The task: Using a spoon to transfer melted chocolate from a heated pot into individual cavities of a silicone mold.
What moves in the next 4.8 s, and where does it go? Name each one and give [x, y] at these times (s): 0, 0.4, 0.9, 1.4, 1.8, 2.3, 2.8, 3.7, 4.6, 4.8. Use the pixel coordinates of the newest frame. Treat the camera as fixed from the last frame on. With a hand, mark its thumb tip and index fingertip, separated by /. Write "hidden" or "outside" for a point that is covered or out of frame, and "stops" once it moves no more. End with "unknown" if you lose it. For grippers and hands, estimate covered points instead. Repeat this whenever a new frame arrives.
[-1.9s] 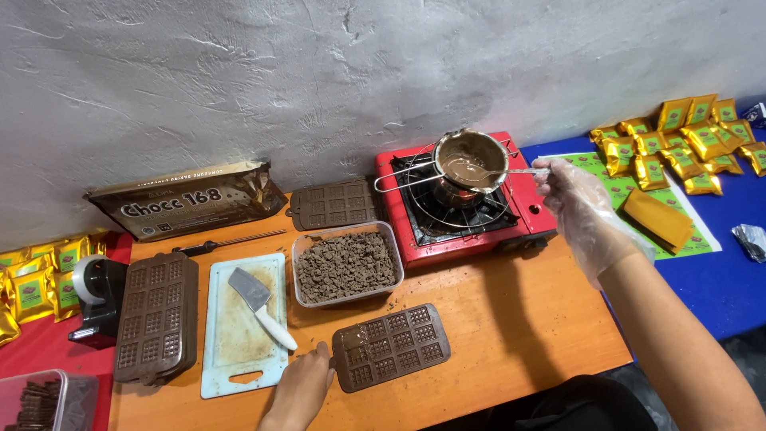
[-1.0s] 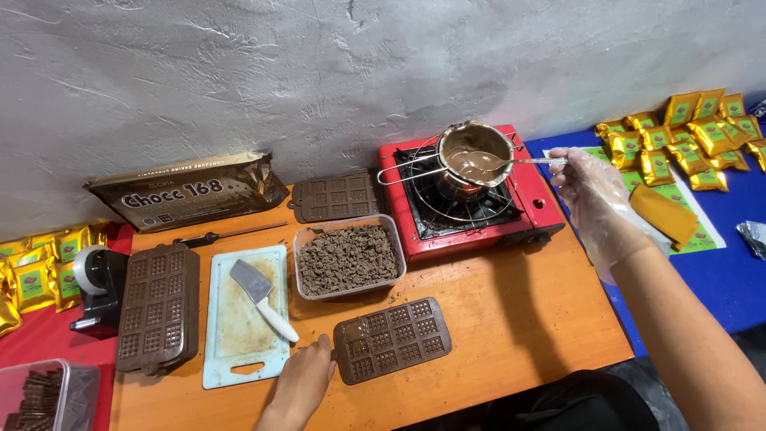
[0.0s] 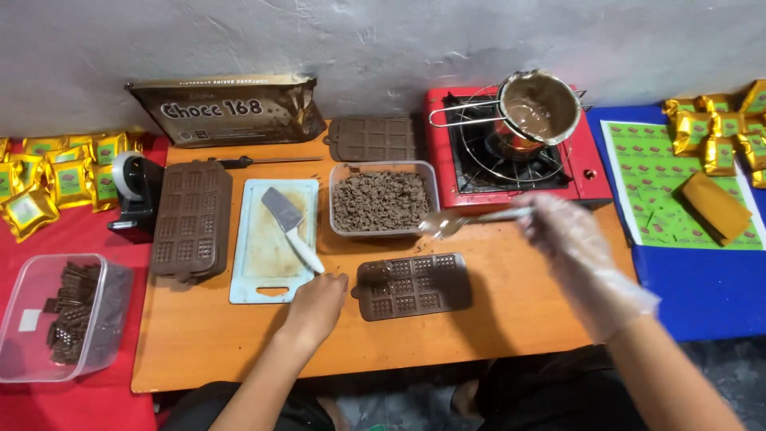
metal spoon: [479, 218] [422, 272] [415, 275] [411, 282] stops
left hand: [337, 298]/[341, 291] [336, 307]/[344, 295] [336, 310]/[346, 298] [340, 313]/[345, 299] [341, 314]/[344, 299] stops
right hand: [538, 198]/[519, 198] [459, 249]/[447, 257] [442, 263]/[431, 268] [433, 280]/[422, 279] [431, 289]/[419, 284] [430, 291]/[415, 282] [429, 294]/[415, 286] [426, 287]/[416, 279] [433, 290]/[421, 285] [433, 288]/[421, 283]

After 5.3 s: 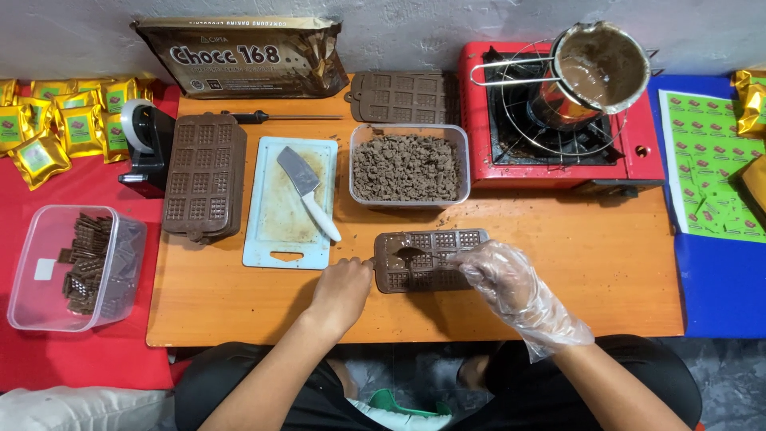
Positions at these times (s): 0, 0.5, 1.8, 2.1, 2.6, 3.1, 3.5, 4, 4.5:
metal spoon: [442, 257] [443, 269] [429, 264] [427, 268] [427, 260] [434, 253] [437, 254] stops

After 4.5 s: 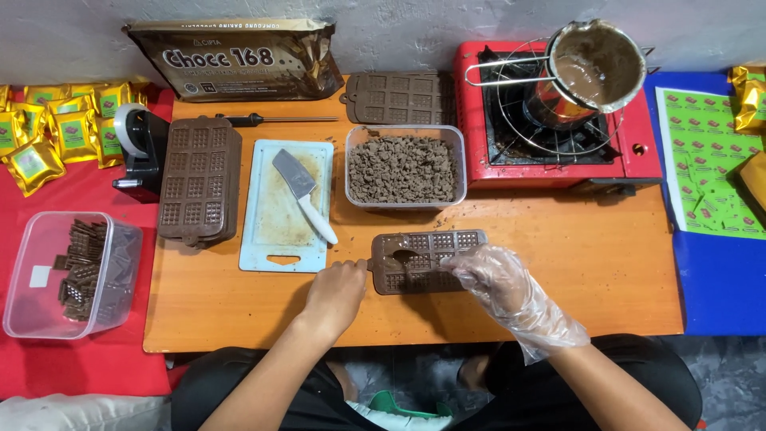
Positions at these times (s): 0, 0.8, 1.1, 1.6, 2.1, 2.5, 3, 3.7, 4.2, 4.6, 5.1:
left hand: [356, 291]/[356, 273] [353, 279]/[365, 248] [357, 278]/[365, 250] [357, 278]/[363, 254] [354, 280]/[361, 253] [355, 279]/[362, 251] [353, 280]/[361, 255] [365, 274]/[366, 251] stops
right hand: [457, 269]/[445, 260] [454, 268]/[439, 260] [448, 265]/[439, 261] [449, 269]/[436, 263] [457, 275]/[439, 259] [457, 275]/[437, 266] [455, 280]/[435, 271] [455, 281]/[437, 268] [462, 279]/[443, 266] [459, 274]/[443, 265] [453, 276]/[436, 267]

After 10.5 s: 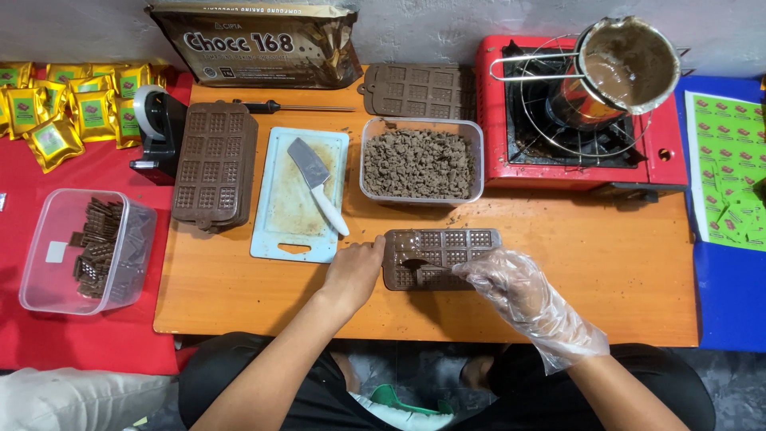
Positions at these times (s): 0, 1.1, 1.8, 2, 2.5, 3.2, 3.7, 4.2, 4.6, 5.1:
metal spoon: [448, 268] [456, 252] [450, 261] [448, 262] [453, 258] [458, 255] [458, 258] [458, 260] [461, 252] [457, 259]
right hand: [473, 276]/[459, 268] [494, 265]/[481, 257] [481, 279]/[469, 271] [481, 282]/[465, 269] [478, 276]/[467, 264] [483, 269]/[470, 260] [482, 274]/[467, 263] [480, 271]/[464, 262] [489, 274]/[470, 255] [481, 271]/[468, 262]

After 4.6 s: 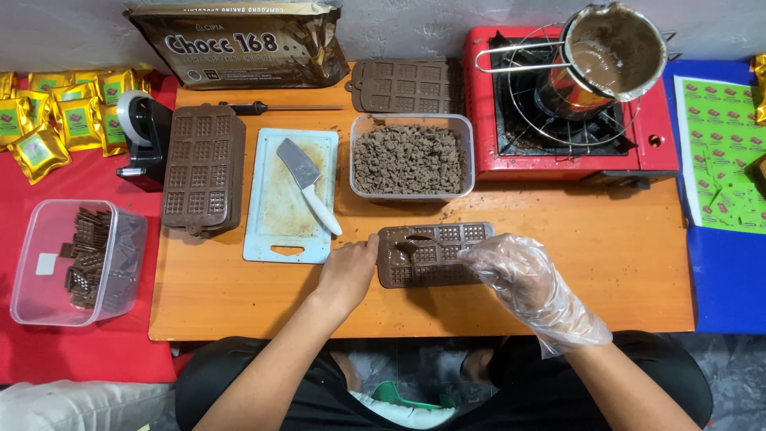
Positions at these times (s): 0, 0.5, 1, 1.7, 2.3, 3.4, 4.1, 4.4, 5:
metal spoon: [451, 248] [448, 255] [451, 242] [442, 242] [441, 241] [437, 241] [432, 241] [430, 241] [427, 248]
right hand: [480, 269]/[461, 251] [472, 266]/[459, 257] [472, 256]/[460, 252] [465, 252]/[452, 254] [458, 257]/[452, 251] [464, 255]/[446, 246] [452, 252]/[437, 250] [458, 254]/[444, 254] [452, 252]/[441, 258]

